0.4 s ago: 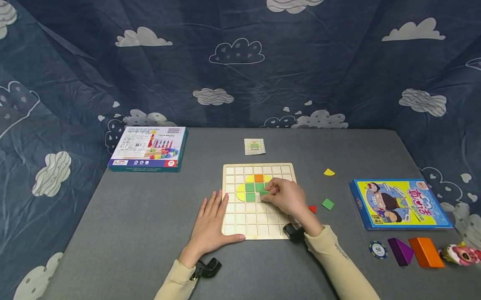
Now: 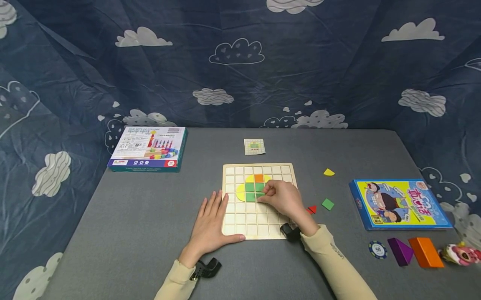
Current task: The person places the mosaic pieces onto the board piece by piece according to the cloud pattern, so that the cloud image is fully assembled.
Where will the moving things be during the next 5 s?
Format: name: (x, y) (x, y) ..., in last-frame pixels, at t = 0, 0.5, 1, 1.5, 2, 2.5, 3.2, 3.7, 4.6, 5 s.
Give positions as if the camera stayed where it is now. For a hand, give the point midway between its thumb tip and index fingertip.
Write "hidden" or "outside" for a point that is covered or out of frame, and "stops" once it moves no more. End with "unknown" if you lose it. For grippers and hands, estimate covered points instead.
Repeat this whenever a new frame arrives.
green square tile: (328, 204) (328, 204) (328, 204) (328, 204) (328, 204) (328, 204) (328, 203) (326, 204) (316, 199) (291, 194)
right hand: (267, 197) (267, 194) (266, 195) (267, 195) (271, 197) (306, 193) (333, 202) (332, 205) (322, 199) (299, 194)

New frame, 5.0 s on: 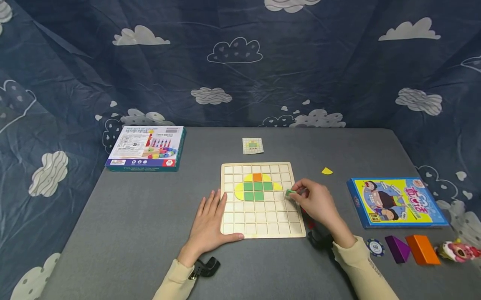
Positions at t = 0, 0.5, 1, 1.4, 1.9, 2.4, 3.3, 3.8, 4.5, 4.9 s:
green square tile: (289, 193) (271, 193) stops
right hand: (298, 193) (278, 192) (275, 193) (275, 193) (274, 192) (275, 195) (307, 181) (331, 166) (332, 171) (329, 171)

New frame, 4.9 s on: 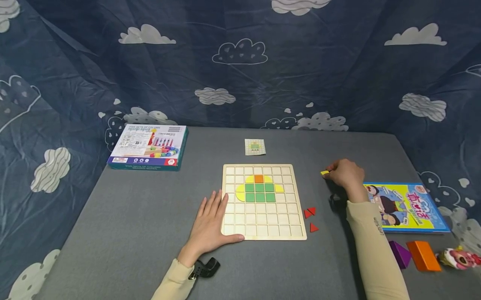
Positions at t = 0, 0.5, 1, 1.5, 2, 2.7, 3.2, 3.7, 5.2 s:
yellow quarter-circle tile: (325, 172) (323, 173) (319, 175) (308, 178) (289, 191) (280, 196) stops
right hand: (331, 174) (330, 172) (327, 174) (313, 177) (297, 189) (287, 193) (286, 194) (287, 197) (317, 207)

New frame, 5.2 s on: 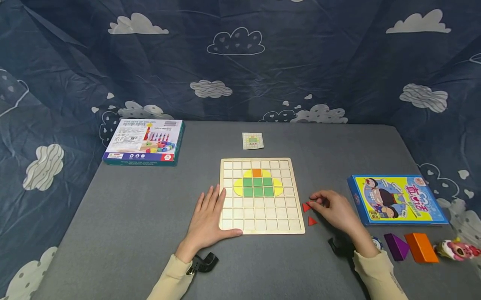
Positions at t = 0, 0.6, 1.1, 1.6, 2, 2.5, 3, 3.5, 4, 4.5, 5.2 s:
red triangle tile: (310, 203) (314, 204) (316, 205) (315, 204) (301, 203) (271, 198) (252, 201) (248, 204) stops
right hand: (316, 201) (319, 205) (320, 206) (320, 206) (307, 204) (276, 200) (259, 200) (255, 201) (255, 203) (255, 201) (262, 199)

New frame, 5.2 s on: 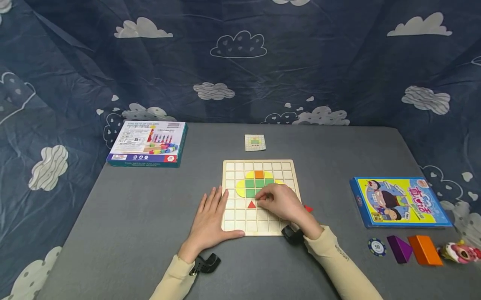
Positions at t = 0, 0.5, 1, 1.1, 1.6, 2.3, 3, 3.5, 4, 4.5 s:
red triangle tile: (309, 209) (309, 209) (308, 209) (308, 209) (311, 208) (313, 209) (300, 202) (272, 199) (260, 205) (261, 205)
right hand: (264, 200) (306, 195) (312, 208) (311, 208) (315, 209) (317, 209) (301, 203) (276, 201) (267, 204) (268, 202)

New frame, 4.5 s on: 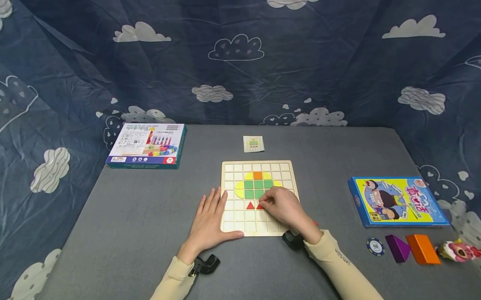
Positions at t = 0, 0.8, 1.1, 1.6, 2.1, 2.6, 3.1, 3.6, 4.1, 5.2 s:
red triangle tile: (316, 223) hidden hidden hidden (313, 223) (313, 222) (314, 222) (314, 221) (294, 206) (271, 205)
right hand: (267, 203) (280, 206) (301, 208) (316, 216) (316, 221) (317, 220) (319, 221) (321, 220) (300, 208) (278, 205)

